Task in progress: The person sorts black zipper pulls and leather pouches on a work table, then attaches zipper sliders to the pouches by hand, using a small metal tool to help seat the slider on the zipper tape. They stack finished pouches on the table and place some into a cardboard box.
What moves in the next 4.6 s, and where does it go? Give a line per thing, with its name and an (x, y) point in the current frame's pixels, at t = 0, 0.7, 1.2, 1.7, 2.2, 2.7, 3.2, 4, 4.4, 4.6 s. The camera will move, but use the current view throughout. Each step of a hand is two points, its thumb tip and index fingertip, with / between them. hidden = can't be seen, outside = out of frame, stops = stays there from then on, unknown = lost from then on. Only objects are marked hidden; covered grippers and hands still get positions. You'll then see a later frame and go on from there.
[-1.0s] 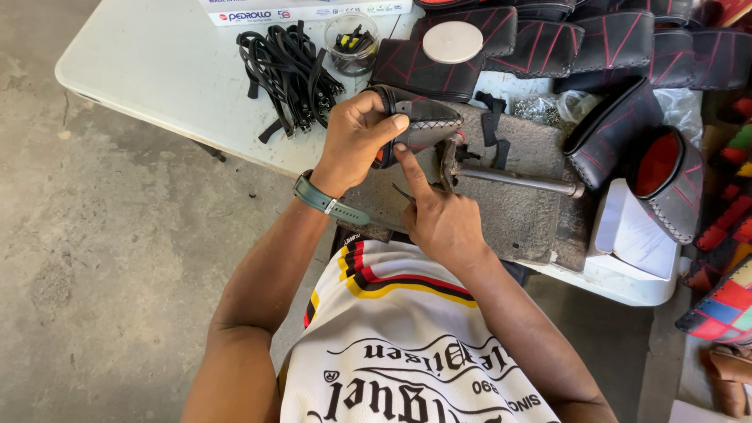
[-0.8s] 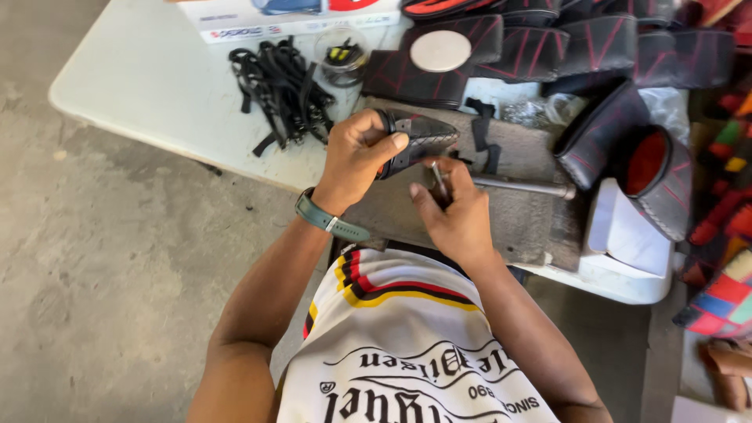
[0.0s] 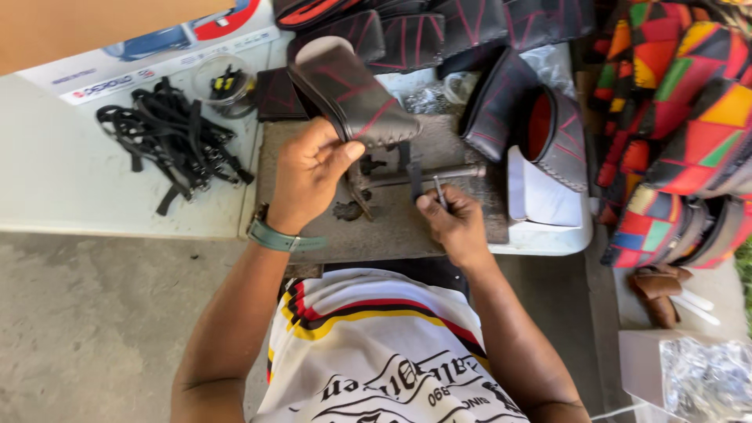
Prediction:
black leather pouch with red stitching: (350, 94) (313, 80) (56, 138) (59, 147) stops
black leather pouch with red stitching: (317, 11) (317, 11) (317, 11) (317, 11) outside (329, 97) (327, 145) (328, 168) stops
thin metal punch tool: (441, 194) (432, 191) (435, 191) (418, 187) (448, 206) (450, 149) (401, 165) (394, 173) (372, 183) (371, 183)
small black leather strip: (416, 179) (406, 170) (411, 182) (394, 180) (422, 193) (418, 152) (377, 151) (364, 167) (341, 179) (340, 178)
left hand: (364, 147)/(363, 137) (312, 156)/(294, 151) (87, 156)/(69, 169) outside outside (336, 140)/(310, 93) (315, 163)/(315, 184) (301, 158)/(311, 176) (297, 161)/(316, 175) (298, 164)/(317, 180)
right hand: (420, 199)/(425, 210) (415, 197)/(422, 205) (419, 198)/(426, 206) (404, 197)/(412, 207) (434, 213)/(438, 223) (432, 162)/(436, 167) (385, 176)/(390, 182) (376, 188)/(381, 193) (354, 197)/(364, 206) (353, 197)/(363, 207)

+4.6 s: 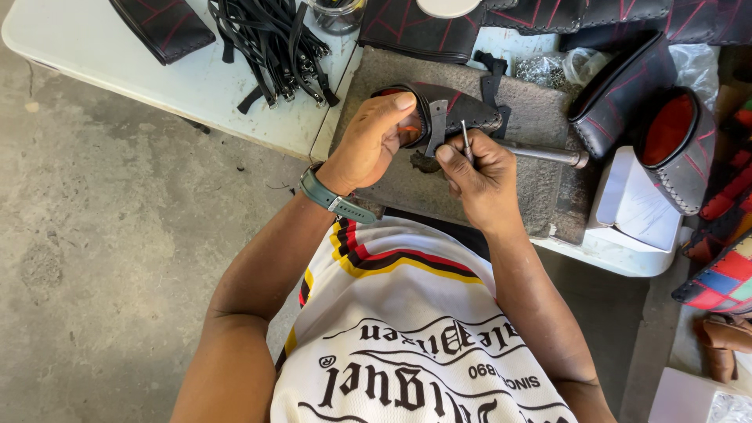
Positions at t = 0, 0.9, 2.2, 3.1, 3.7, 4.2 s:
black leather pouch with red stitching: (437, 114) (436, 114) (426, 79) (398, 65) (383, 50) (367, 51)
thin metal punch tool: (466, 141) (459, 143) (502, 151) (456, 128) stops
small black leather strip: (436, 127) (430, 128) (414, 83) (429, 121) (436, 118) (438, 122)
left hand: (404, 97)/(415, 121) (425, 130)/(430, 125) (415, 82)/(401, 91) (427, 119)/(416, 117) (431, 128)/(418, 121) (427, 140)/(422, 130)
right hand: (443, 150)/(448, 164) (435, 151)/(441, 165) (498, 159)/(479, 160) (442, 134)/(441, 115) (457, 149)/(453, 126) (447, 148)/(448, 136)

